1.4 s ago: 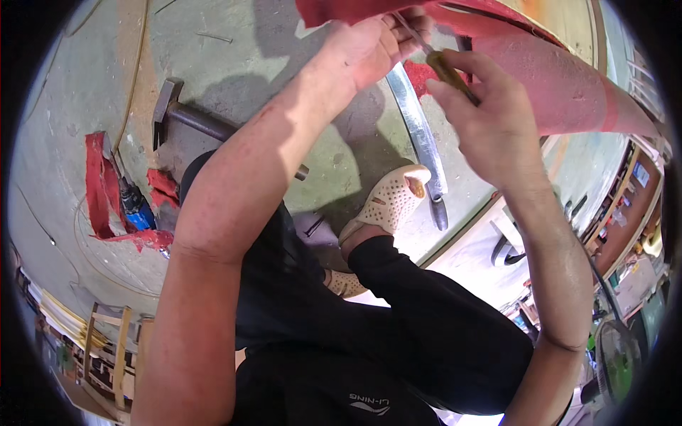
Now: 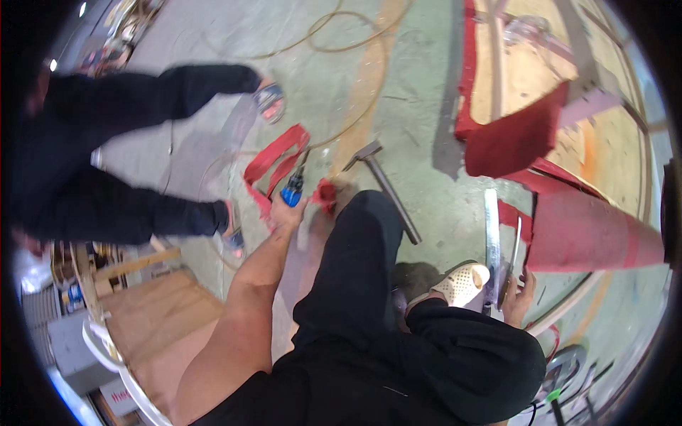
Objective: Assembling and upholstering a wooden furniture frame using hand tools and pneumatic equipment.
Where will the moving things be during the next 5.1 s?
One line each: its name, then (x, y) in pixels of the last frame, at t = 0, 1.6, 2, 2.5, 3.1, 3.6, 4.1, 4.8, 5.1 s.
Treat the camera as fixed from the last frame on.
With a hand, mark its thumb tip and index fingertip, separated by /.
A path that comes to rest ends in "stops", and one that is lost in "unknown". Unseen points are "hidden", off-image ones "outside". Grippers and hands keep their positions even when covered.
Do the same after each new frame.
blue pneumatic screwdriver with air hose: (292, 192) (498, 236) (482, 225) (480, 219) (482, 212) (481, 214) (484, 213) (481, 214) (477, 228)
long screwdriver with olive handle: (514, 261) (534, 260) stops
left hand: (303, 202)/(283, 196) (502, 196)/(499, 204) (485, 189)/(479, 194) (480, 185)/(481, 190) (481, 181)/(480, 185) (483, 182)/(479, 188) (485, 186)/(478, 190) (481, 189)/(476, 196) (483, 194)/(471, 188)
right hand: (513, 281)/(526, 269) (474, 258)/(478, 248) (468, 234)/(465, 231) (486, 230)/(460, 218) (485, 224)/(461, 221) (486, 225)/(460, 222) (483, 221)/(462, 221) (485, 222)/(459, 221) (481, 245)/(454, 240)

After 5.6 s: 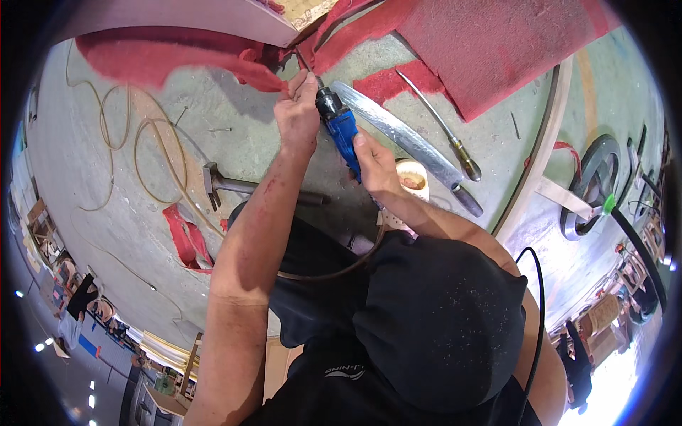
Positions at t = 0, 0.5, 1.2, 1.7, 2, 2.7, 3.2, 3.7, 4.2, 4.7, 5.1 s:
long steel knife: (413, 143) (413, 143) (390, 123) (424, 139) (439, 138) stops
left hand: (310, 75)/(310, 69) (316, 77)/(317, 79) (306, 92)/(323, 100) (312, 88)/(327, 97) (315, 85)/(333, 99) (317, 75)/(321, 90) (317, 73)/(316, 89) (315, 75)/(318, 90) (333, 90)/(326, 108) (333, 89)/(333, 111) (335, 92)/(337, 110)
right hand: (359, 136)/(347, 126) (371, 119)/(347, 135) (396, 149)/(400, 132) (456, 191)/(471, 169) (440, 171)/(450, 154) (373, 117)/(350, 144) (369, 117)/(351, 146) (362, 119)/(351, 149) (374, 108)/(347, 136) stops

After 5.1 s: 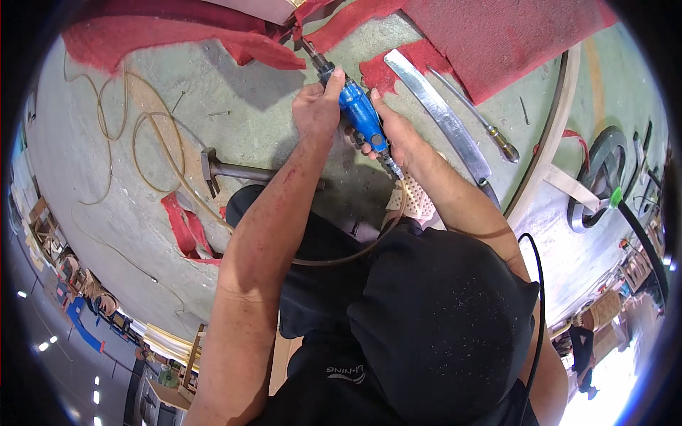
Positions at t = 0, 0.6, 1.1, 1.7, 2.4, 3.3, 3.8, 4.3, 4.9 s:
blue pneumatic screwdriver with air hose: (357, 106) (357, 109) (358, 112) (360, 116) (364, 117) (359, 120) (358, 117) (347, 122) (354, 120)
left hand: (338, 72)/(340, 91) (341, 75)/(337, 91) (343, 78)/(333, 97) (347, 83)/(333, 103) (352, 89)/(338, 108) (335, 73)/(325, 67) (329, 58)/(323, 56) (318, 64)/(316, 60) (336, 80)/(340, 91)
right hand: (375, 89)/(353, 118) (378, 93)/(355, 121) (379, 96)/(354, 124) (382, 100)/(358, 126) (391, 106)/(363, 131) (392, 119)/(359, 145) (388, 117)/(361, 146) (379, 123)/(354, 153) (382, 112)/(352, 133)

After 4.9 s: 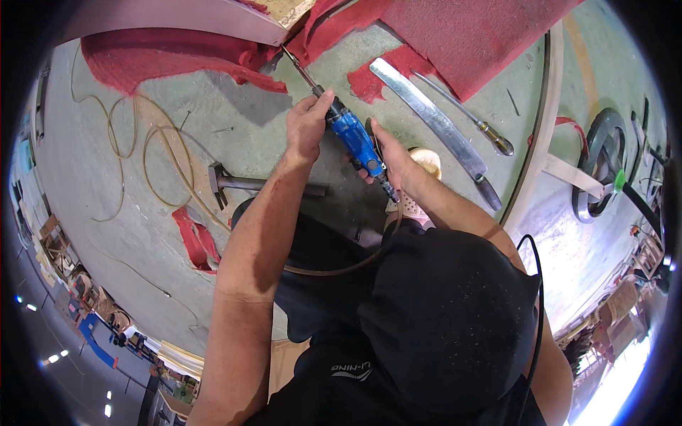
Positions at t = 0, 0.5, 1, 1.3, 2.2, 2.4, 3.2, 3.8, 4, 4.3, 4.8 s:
blue pneumatic screwdriver with air hose: (348, 129) (348, 141) (364, 136) (358, 141) (344, 137) (346, 139) (339, 140) (348, 130) (333, 120) (329, 112) (334, 112)
long metal screw: (289, 54) (295, 65) (294, 63) (294, 63) (296, 64) (298, 65) (288, 70) (321, 58) stops
left hand: (328, 92)/(333, 102) (333, 102)/(335, 105) (303, 65)/(302, 69) (298, 64)/(299, 68) (308, 81)/(311, 80) (313, 84)/(315, 84) (322, 97)/(322, 97) (309, 65)/(305, 60) (294, 64)/(291, 58) stops
right hand: (374, 119)/(348, 142) (377, 134)/(350, 157) (395, 136)/(363, 158) (388, 138)/(358, 164) (369, 132)/(352, 163) (373, 129)/(349, 157) (360, 143)/(351, 165) (370, 137)/(354, 156) (356, 125)/(343, 141) (351, 113)/(340, 131) (361, 105)/(341, 133)

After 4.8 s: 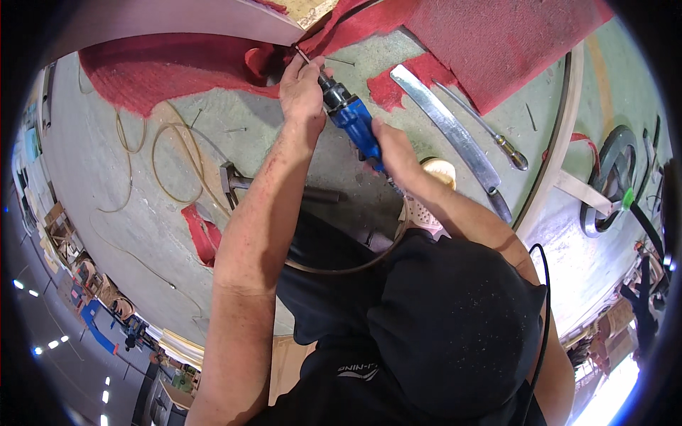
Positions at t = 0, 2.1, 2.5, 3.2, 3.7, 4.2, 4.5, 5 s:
blue pneumatic screwdriver with air hose: (352, 117) (363, 143) (364, 148) (357, 172) (336, 212) (212, 304) (250, 254) (258, 111)
red upholstery fabric flap: (170, 67) (170, 67) (170, 67) (170, 67) (170, 67) (172, 61) (168, 46) (200, 42)
left hand: (314, 63)/(308, 53) (349, 101)/(354, 121) (351, 107)/(355, 123) (350, 133)/(355, 148) (274, 184)/(308, 158) (203, 289)/(197, 276) (258, 251)/(255, 241) (260, 95)/(267, 88)
right hand: (379, 113)/(358, 138) (379, 122)/(359, 152) (382, 126)/(359, 158) (379, 162)/(356, 184) (431, 87)/(418, 80) (191, 89)/(227, 75) (155, 16)/(183, 15) (240, 63)/(241, 55)

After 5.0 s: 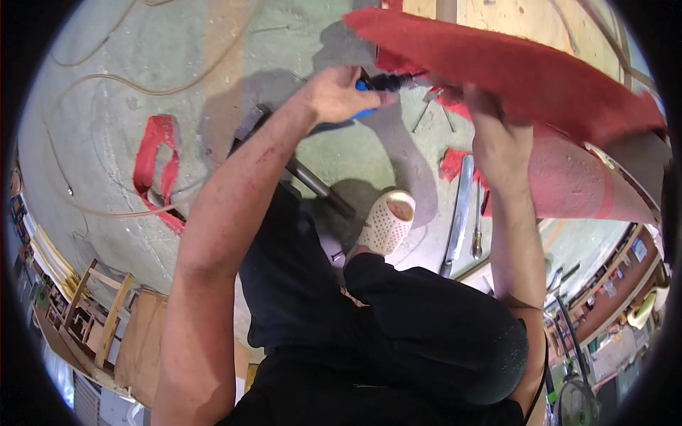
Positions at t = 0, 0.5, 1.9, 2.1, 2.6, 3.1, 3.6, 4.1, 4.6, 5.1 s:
blue pneumatic screwdriver with air hose: (364, 94) (339, 84) (334, 80) (337, 78) (342, 78) (347, 90) (333, 73) (340, 65) (334, 64) (325, 65)
red upholstery fabric flap: (506, 66) (564, 123) stops
left hand: (402, 95)/(380, 77) (366, 69)/(353, 77) (391, 76)/(373, 74) (390, 75)/(374, 62) (394, 87)/(394, 56) (396, 94)/(410, 51) (372, 77)/(361, 51) (347, 97)/(364, 58) (337, 96)/(346, 57) (332, 96)/(350, 53)
right hand: (458, 84)/(451, 66) (412, 79)/(416, 68) (431, 67)/(418, 68) (433, 63)/(418, 65) (434, 65)/(420, 62) (432, 68)/(420, 60) (402, 56)/(378, 54) (384, 57)/(383, 46) (376, 59)/(374, 50) (367, 61)/(366, 52)

